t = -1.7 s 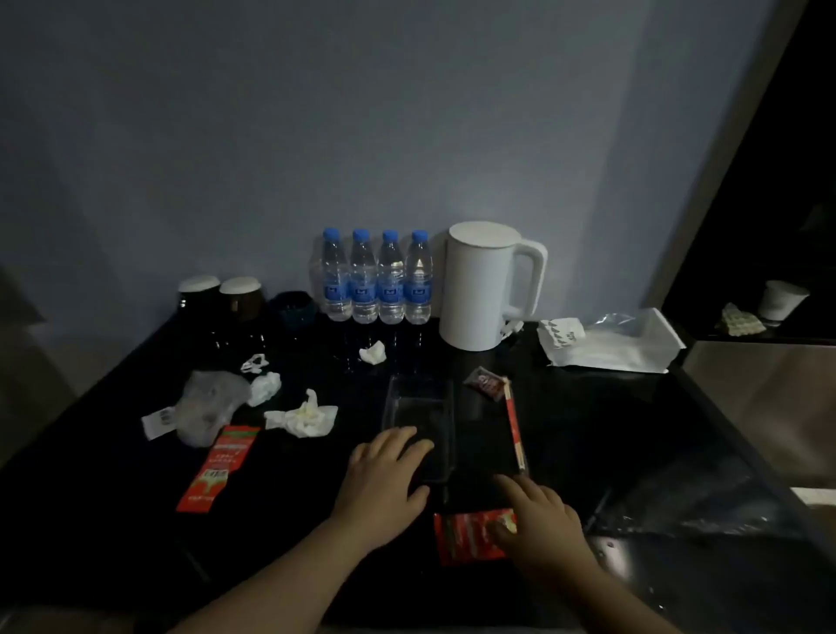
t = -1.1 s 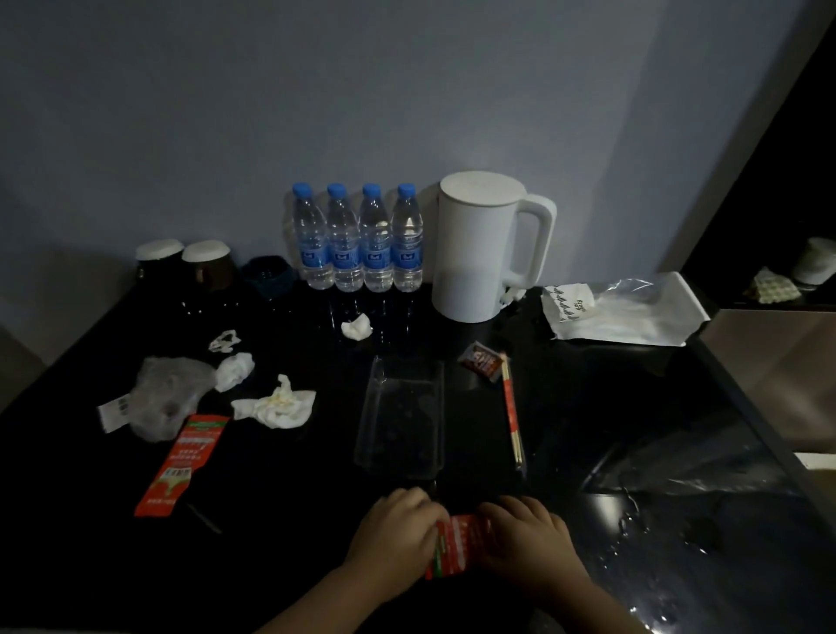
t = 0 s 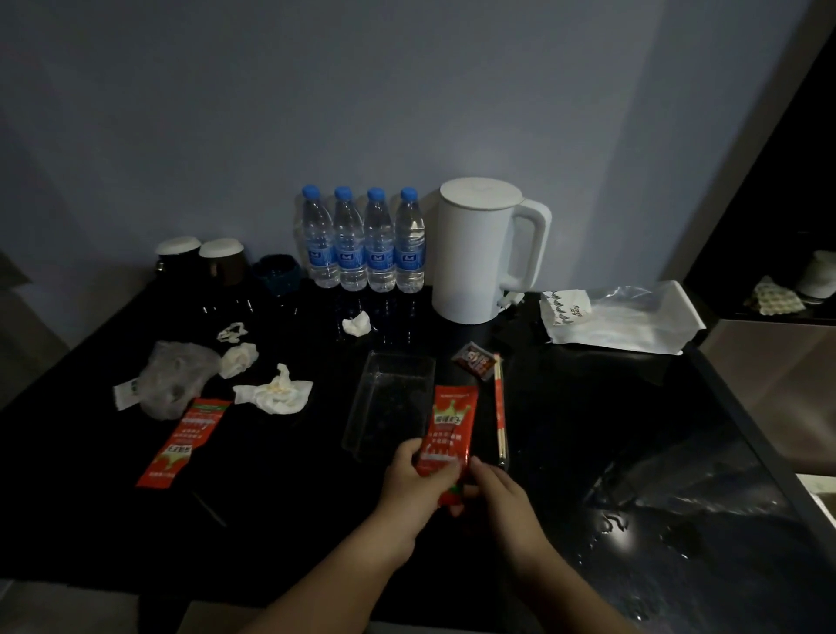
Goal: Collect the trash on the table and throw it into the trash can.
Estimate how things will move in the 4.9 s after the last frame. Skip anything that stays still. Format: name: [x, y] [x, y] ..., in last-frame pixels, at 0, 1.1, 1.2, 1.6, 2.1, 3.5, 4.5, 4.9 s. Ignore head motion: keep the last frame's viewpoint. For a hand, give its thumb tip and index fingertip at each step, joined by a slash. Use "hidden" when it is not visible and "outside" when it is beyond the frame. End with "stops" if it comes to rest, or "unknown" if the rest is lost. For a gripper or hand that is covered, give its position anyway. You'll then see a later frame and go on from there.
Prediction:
red snack wrapper: [448, 438] [226, 415] [221, 415] [265, 425] [263, 437] [253, 411] [281, 371] [323, 379]
red snack wrapper: [184, 443] [183, 430] [190, 427] [209, 433] [217, 451] [223, 459] [262, 367] [305, 365]
left hand: [459, 460]/[441, 437] [172, 449]/[187, 446] [172, 446]/[184, 446] [192, 454]/[179, 445] [171, 465]/[180, 461] [208, 392]/[194, 389] [274, 390]/[276, 370] [306, 396]/[313, 381]
right hand: [465, 458]/[450, 468] [251, 447]/[237, 453] [243, 451]/[229, 457] [272, 461]/[267, 468] [277, 475]/[264, 477] [246, 463]/[237, 469] [278, 390]/[273, 397] [303, 403]/[304, 406]

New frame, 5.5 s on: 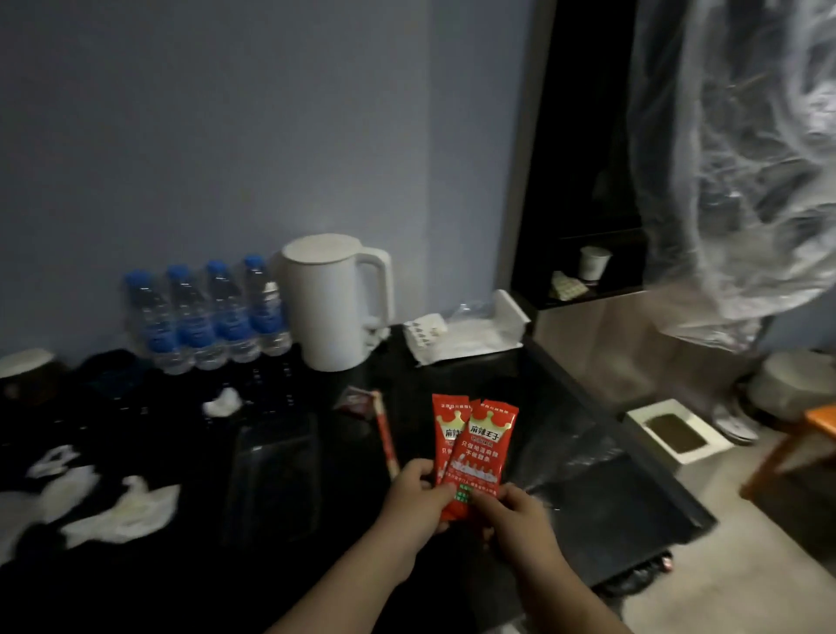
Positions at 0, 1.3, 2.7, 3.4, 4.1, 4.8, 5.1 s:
red snack wrapper: [479, 454] [695, 412] [678, 451] hidden hidden hidden hidden
red snack wrapper: [449, 438] [669, 407] [660, 442] hidden hidden hidden hidden
left hand: [450, 475]/[448, 461] [683, 425]/[666, 420] [624, 411]/[619, 413] [576, 353]/[563, 354] [402, 469]/[394, 463] [323, 420]/[324, 414] [315, 409]/[320, 404]
right hand: [469, 492]/[466, 501] [710, 423]/[718, 420] [644, 407]/[642, 413] [589, 354]/[576, 354] [443, 482]/[439, 477] [380, 435]/[382, 428] [375, 439]/[378, 430]

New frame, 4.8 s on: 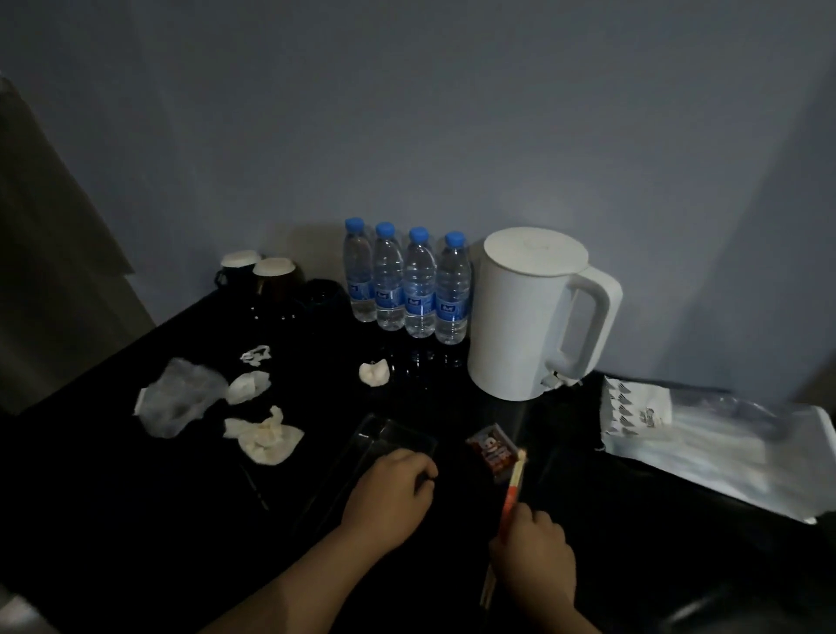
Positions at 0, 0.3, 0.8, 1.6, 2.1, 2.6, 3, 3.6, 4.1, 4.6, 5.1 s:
chopsticks in red sleeve: [506, 520] [508, 514] [511, 515] [448, 422] [489, 473] [492, 488] [491, 479] stops
large crumpled stained tissue: [266, 438] [266, 438] [266, 438] [255, 432] [308, 397] [341, 393] [306, 375] [278, 380] [289, 392] [292, 368] [301, 353]
crumpled white tissue: [248, 386] [248, 386] [248, 386] [248, 386] [248, 386] [248, 386] [248, 386] [264, 382] [277, 379] [286, 389] [300, 382]
small crumpled white tissue: [374, 373] [374, 373] [374, 373] [374, 373] [374, 373] [374, 373] [374, 373] [372, 372] [375, 378] [344, 370] [330, 346]
left hand: [432, 469]/[439, 458] [433, 447]/[442, 441] [407, 434]/[419, 430] [291, 436]/[301, 419] [310, 405]/[326, 401] [341, 400]/[361, 386] [303, 379]/[321, 366] [277, 367]/[280, 368] [287, 387]/[293, 392] [290, 346]/[295, 354] [310, 334]/[316, 349]
right hand: [493, 524]/[503, 511] [485, 522]/[496, 511] [488, 521]/[503, 531] [425, 420]/[432, 427] [461, 472]/[477, 480] [475, 490]/[482, 487] [410, 406]/[419, 399] [348, 375]/[361, 359] [344, 393]/[355, 376] [329, 365]/[329, 366] [305, 335]/[318, 331]

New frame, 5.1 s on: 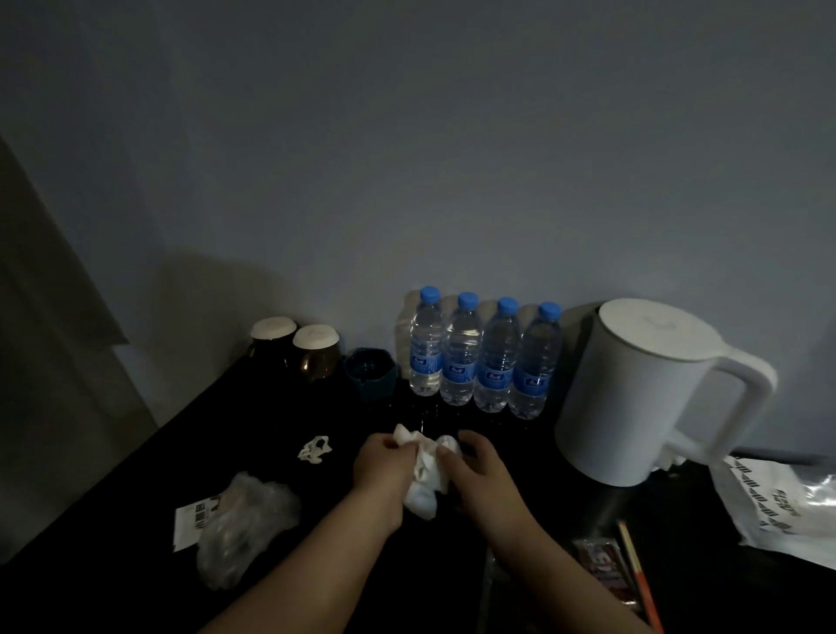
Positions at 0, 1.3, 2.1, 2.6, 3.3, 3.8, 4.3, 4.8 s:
large crumpled stained tissue: [419, 463] outside [684, 606] [502, 527] outside outside outside outside
crumpled white tissue: [419, 499] outside outside [510, 566] outside outside outside outside
small crumpled white tissue: [447, 448] outside [697, 566] [531, 503] outside outside outside outside
left hand: [418, 434]/[425, 451] [794, 530]/[783, 497] [602, 573]/[618, 564] [475, 498]/[482, 491] outside outside outside outside
right hand: [436, 444]/[443, 436] outside/[835, 539] [680, 596]/[669, 559] [515, 525]/[515, 494] outside outside outside outside

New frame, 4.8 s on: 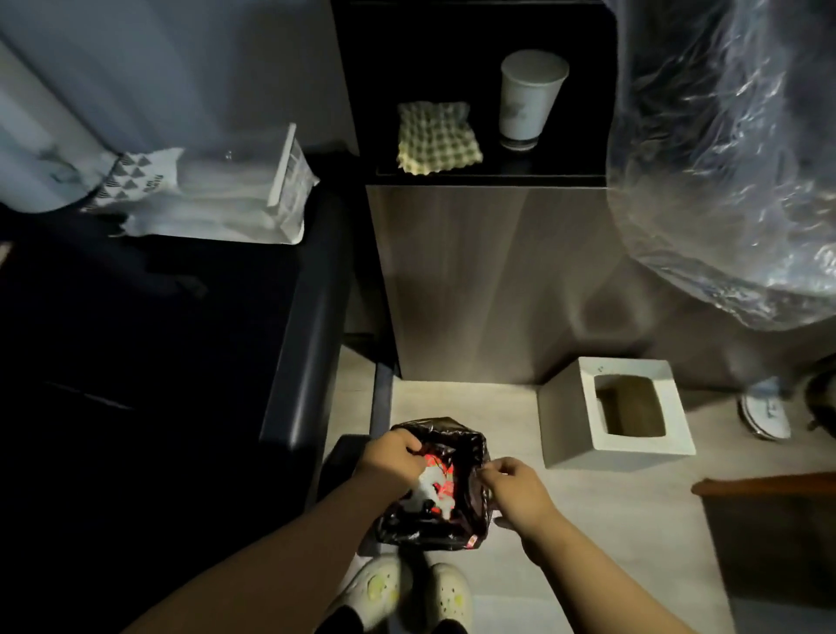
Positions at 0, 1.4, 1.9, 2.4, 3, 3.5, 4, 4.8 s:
left hand: [419, 455]/[417, 444] outside outside outside outside outside outside outside
right hand: [480, 470]/[480, 477] outside outside outside outside outside outside outside

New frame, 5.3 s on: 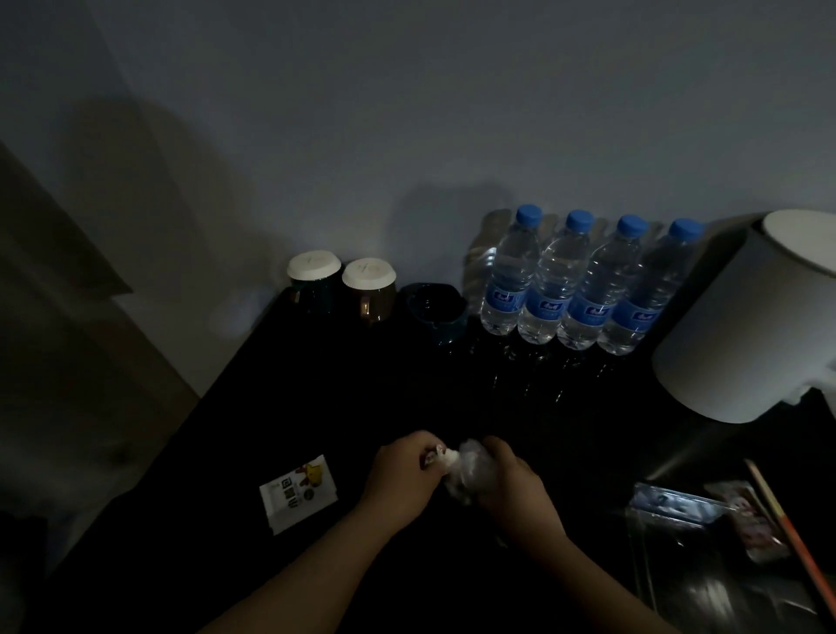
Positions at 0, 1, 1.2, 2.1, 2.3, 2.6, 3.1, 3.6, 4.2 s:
crumpled translucent plastic bag: [472, 471] [492, 517] [480, 527] [399, 507] [373, 517] [377, 518] [537, 527] outside outside
small twisted white scrap: [439, 456] [462, 502] [451, 502] [389, 488] hidden hidden hidden hidden outside
left hand: [442, 451]/[445, 442] [459, 487]/[472, 478] [441, 492]/[453, 485] [380, 509]/[382, 488] [353, 484]/[373, 484] [363, 497]/[367, 487] [514, 506]/[528, 493] [812, 564]/outside outside
right hand: [464, 480]/[478, 430] [492, 508]/[459, 488] [500, 468]/[453, 493] [411, 505]/[423, 498] [368, 505]/[379, 512] [393, 511]/[370, 514] [546, 516]/[542, 505] outside outside

